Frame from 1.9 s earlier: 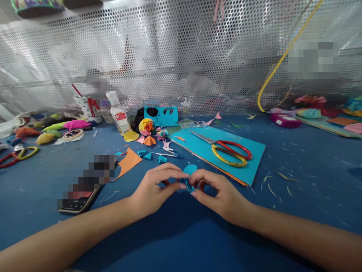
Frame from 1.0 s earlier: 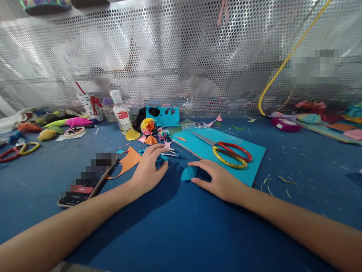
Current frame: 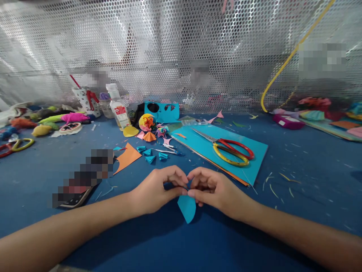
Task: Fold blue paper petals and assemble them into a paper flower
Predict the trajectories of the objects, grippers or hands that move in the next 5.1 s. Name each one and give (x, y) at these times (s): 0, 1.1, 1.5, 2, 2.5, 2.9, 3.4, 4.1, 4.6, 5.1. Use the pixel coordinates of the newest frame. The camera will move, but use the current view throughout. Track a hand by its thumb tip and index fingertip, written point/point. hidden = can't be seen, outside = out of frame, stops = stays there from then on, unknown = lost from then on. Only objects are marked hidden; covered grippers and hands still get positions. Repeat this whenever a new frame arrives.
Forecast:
rounded blue paper cutout: (187, 206) (185, 202) (186, 202) (186, 201) (185, 202) (186, 200) (186, 201) (187, 186) (192, 184) (192, 185)
left hand: (186, 191)/(187, 185) (184, 199)/(188, 197) (187, 200)/(188, 191) (185, 195)/(187, 197) (185, 195)/(184, 200) (184, 197)/(181, 201) (183, 195)/(186, 189) (182, 179)/(183, 180) (186, 184)/(189, 184) (188, 188)/(193, 187)
right hand: (188, 192)/(187, 181) (193, 196)/(186, 194) (193, 195)/(186, 190) (192, 196)/(187, 192) (193, 196)/(188, 194) (193, 195)/(193, 196) (193, 192)/(191, 193) (194, 185)/(193, 184) (198, 186)/(195, 181) (197, 189)/(192, 185)

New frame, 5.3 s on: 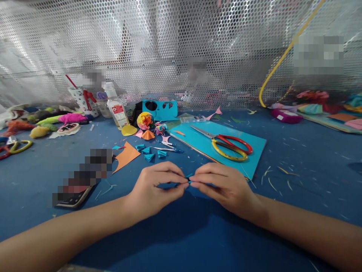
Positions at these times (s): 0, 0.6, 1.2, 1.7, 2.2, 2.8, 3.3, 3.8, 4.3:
rounded blue paper cutout: (189, 181) (188, 184) (188, 188) (191, 193) (192, 197) (191, 193) (189, 190) (189, 189) (191, 186)
left hand: (186, 184)/(191, 186) (188, 188)/(191, 191) (186, 184)/(191, 176) (188, 185)/(190, 187) (190, 188)/(187, 189) (190, 187)/(192, 190) (188, 186)/(187, 186) (188, 186)/(186, 186) (187, 180)/(190, 184)
right hand: (195, 185)/(189, 182) (194, 189)/(190, 189) (194, 184)/(194, 187) (196, 184)/(196, 188) (195, 188)/(196, 192) (196, 186)/(196, 191) (194, 185)/(193, 188) (194, 184)/(194, 190) (196, 178)/(197, 185)

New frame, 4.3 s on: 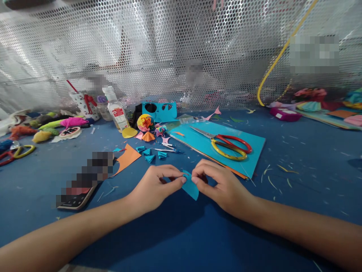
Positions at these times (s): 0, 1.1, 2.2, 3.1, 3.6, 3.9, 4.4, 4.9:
rounded blue paper cutout: (190, 186) (190, 191) (189, 214) (192, 209) (192, 210) (192, 210) (193, 211) (188, 209)
left hand: (187, 179)/(190, 184) (188, 191)/(184, 193) (188, 206)/(186, 188) (191, 208)/(190, 201) (191, 208)/(190, 200) (191, 208)/(192, 204) (189, 209)/(189, 207) (183, 202)/(187, 204)
right hand: (195, 177)/(197, 185) (193, 189)/(192, 193) (188, 199)/(186, 190) (197, 197)/(195, 199) (198, 197)/(195, 200) (197, 198)/(191, 199) (201, 199)/(194, 202) (198, 199)/(195, 200)

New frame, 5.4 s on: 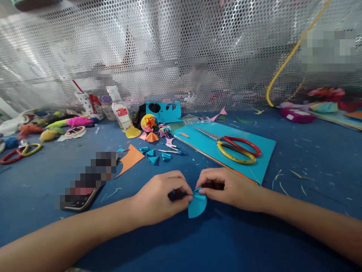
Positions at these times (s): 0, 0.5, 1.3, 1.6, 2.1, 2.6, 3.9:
rounded blue paper cutout: (197, 204) (194, 207) (199, 209) (198, 209) (193, 193) (197, 196) (197, 197)
left hand: (189, 198)/(192, 198) (195, 196)/(195, 199) (200, 195)/(205, 195) (201, 199)/(201, 196) (194, 182)/(196, 188) (197, 189)/(194, 189) (195, 188)/(197, 189)
right hand: (199, 191)/(198, 192) (197, 191)/(201, 197) (201, 201)/(209, 207) (199, 200)/(207, 205) (198, 194)/(203, 197) (198, 189)/(205, 196) (200, 192)/(206, 199)

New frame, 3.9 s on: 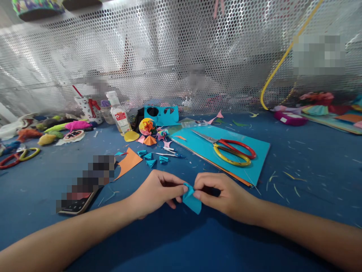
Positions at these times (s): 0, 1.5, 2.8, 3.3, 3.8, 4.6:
rounded blue paper cutout: (192, 199) (183, 199) (184, 204) (185, 205) (186, 201) (189, 206)
right hand: (195, 194)/(200, 201) (193, 179)/(196, 187) (192, 193)/(186, 193) (193, 192)/(190, 196) (193, 190)/(192, 196) (196, 196)/(200, 204)

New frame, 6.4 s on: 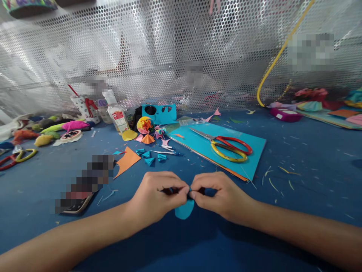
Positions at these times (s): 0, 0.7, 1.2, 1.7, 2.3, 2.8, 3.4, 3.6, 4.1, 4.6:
rounded blue paper cutout: (184, 207) (185, 208) (184, 208) (184, 209) (184, 187) (190, 189) (188, 188) (189, 189) (192, 212) (192, 205)
left hand: (187, 189)/(190, 195) (188, 195)/(190, 197) (185, 192)/(184, 201) (188, 199)/(189, 199) (185, 180)/(184, 182) (190, 184)/(186, 184) (184, 180)/(191, 183) (188, 185)/(190, 187) (195, 212)/(187, 206) (190, 205)/(187, 202)
right hand: (191, 194)/(193, 203) (189, 195)/(193, 203) (188, 194)/(192, 203) (188, 195)/(192, 204) (186, 194)/(186, 193) (191, 185)/(190, 192) (190, 184)/(190, 191) (191, 187)/(189, 192) (194, 205)/(191, 214) (194, 197)/(191, 207)

